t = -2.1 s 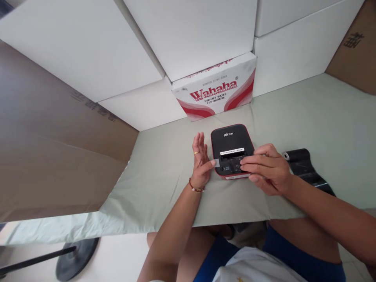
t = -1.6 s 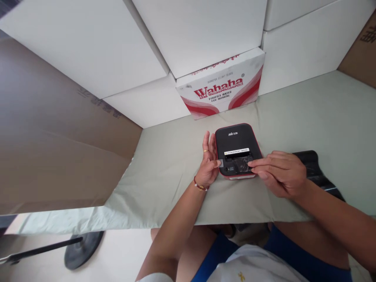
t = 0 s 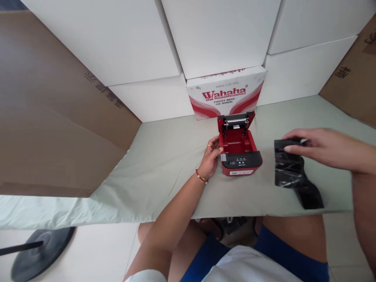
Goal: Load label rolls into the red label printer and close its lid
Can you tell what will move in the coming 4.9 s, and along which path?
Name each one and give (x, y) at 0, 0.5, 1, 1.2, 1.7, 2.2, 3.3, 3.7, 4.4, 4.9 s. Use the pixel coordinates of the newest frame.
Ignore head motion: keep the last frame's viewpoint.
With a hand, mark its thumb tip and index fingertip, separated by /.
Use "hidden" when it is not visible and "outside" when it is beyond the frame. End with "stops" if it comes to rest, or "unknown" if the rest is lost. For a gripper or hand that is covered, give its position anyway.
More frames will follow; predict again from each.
black label roll with white core: (288, 149) (273, 171) stops
black label roll with white core: (307, 190) (293, 165) (297, 164) (244, 143) (235, 143) (235, 145) stops
left hand: (223, 147)/(220, 137) (213, 144)/(213, 144) (209, 147)/(210, 144) (221, 165)/(222, 156) (240, 175)/(250, 166) (239, 173)/(247, 164) (233, 175)/(233, 154) (217, 155)/(221, 143) (225, 156)/(211, 130) (220, 148)/(214, 132)
right hand: (281, 147)/(279, 143) (296, 161)/(290, 157) (285, 171)/(270, 163) (250, 144)/(242, 140) (238, 141)/(235, 141) (264, 107)/(262, 104) (259, 151)/(248, 147) (259, 150)/(249, 148) (254, 175)/(245, 166) (250, 145)/(246, 154)

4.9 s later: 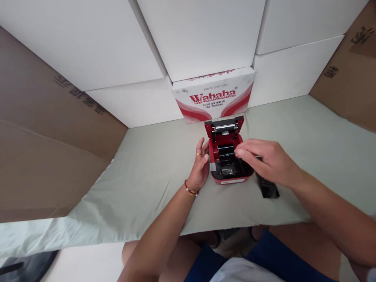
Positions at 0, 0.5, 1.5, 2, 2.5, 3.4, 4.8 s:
black label roll with white core: (266, 182) (266, 182) (266, 182) (266, 182) (248, 170) (224, 156) hidden
black label roll with white core: (227, 152) (227, 151) (258, 147) (298, 163) stops
left hand: (209, 156)/(204, 138) (213, 156)/(206, 139) (213, 155)/(209, 142) (201, 158)/(199, 157) (202, 160)/(202, 159) (229, 182)/(236, 170) (234, 181)/(244, 178)
right hand: (239, 155)/(236, 164) (225, 149)/(224, 149) (257, 149)/(252, 144) (272, 158)/(264, 154) unknown

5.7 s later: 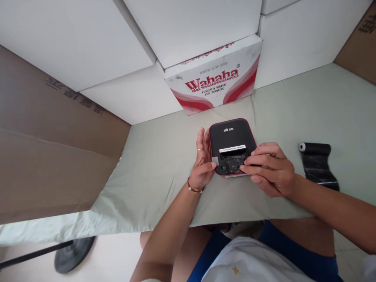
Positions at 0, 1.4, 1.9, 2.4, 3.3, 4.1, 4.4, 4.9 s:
black label roll with white core: hidden (232, 145) (233, 141) (276, 178) stops
black label roll with white core: (315, 150) (315, 150) (315, 150) (315, 150) (275, 165) (230, 142) (228, 145) (228, 145)
left hand: (218, 163)/(205, 128) (213, 145)/(210, 134) (216, 147)/(211, 135) (215, 146)/(212, 135) (202, 157)/(202, 144) (235, 174)/(238, 166) (238, 175)/(242, 167) (234, 174)/(242, 166)
right hand: (253, 176)/(242, 171) (238, 140)/(238, 144) (235, 142)/(232, 138) (286, 146)/(282, 140) (288, 151)/(286, 140) (230, 139)/(226, 137) (263, 90)/(256, 84) (255, 149)/(242, 137)

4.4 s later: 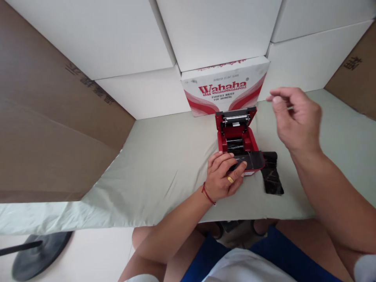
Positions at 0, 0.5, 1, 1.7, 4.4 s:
black label roll with white core: (269, 161) (269, 161) (269, 161) hidden (266, 149)
left hand: (242, 173)/(247, 165) (238, 173)/(246, 165) (215, 160)/(222, 146) (220, 154)/(210, 128) (216, 146)/(214, 139)
right hand: (272, 99)/(264, 95) (261, 149)/(250, 138) (263, 149)/(252, 145) (253, 176)/(244, 169) (263, 152)/(254, 146)

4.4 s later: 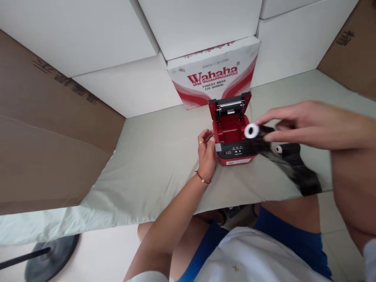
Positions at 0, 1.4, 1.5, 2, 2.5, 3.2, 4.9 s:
black label roll with white core: (261, 134) (234, 134) (234, 134) hidden hidden hidden (232, 135)
left hand: (211, 136)/(209, 130) (242, 162)/(253, 154) (243, 162)/(253, 154) (242, 161)/(251, 157) (240, 162)/(250, 157) (208, 145)/(212, 127) (216, 135)/(212, 123)
right hand: (258, 137)/(250, 132) (251, 114)/(237, 111) (253, 127)/(239, 122) (263, 132)/(245, 128) (258, 137)/(248, 130) (251, 146)/(239, 131) (234, 134)/(231, 134)

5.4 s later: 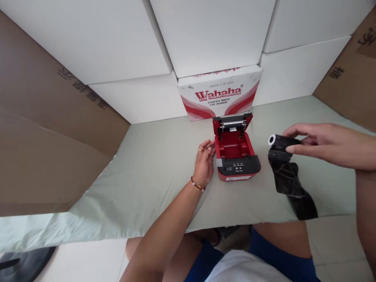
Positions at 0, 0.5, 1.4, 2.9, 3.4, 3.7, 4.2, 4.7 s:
black label roll with white core: (246, 156) (265, 163) stops
black label roll with white core: (301, 203) (301, 203) (258, 231) (233, 150) (233, 150) hidden hidden hidden
left hand: (211, 149)/(209, 143) (204, 160)/(202, 159) (263, 266)/(256, 203) (247, 187)/(255, 173) (245, 183)/(255, 177) (244, 183)/(255, 176) (244, 186)/(256, 177) (217, 145)/(212, 129)

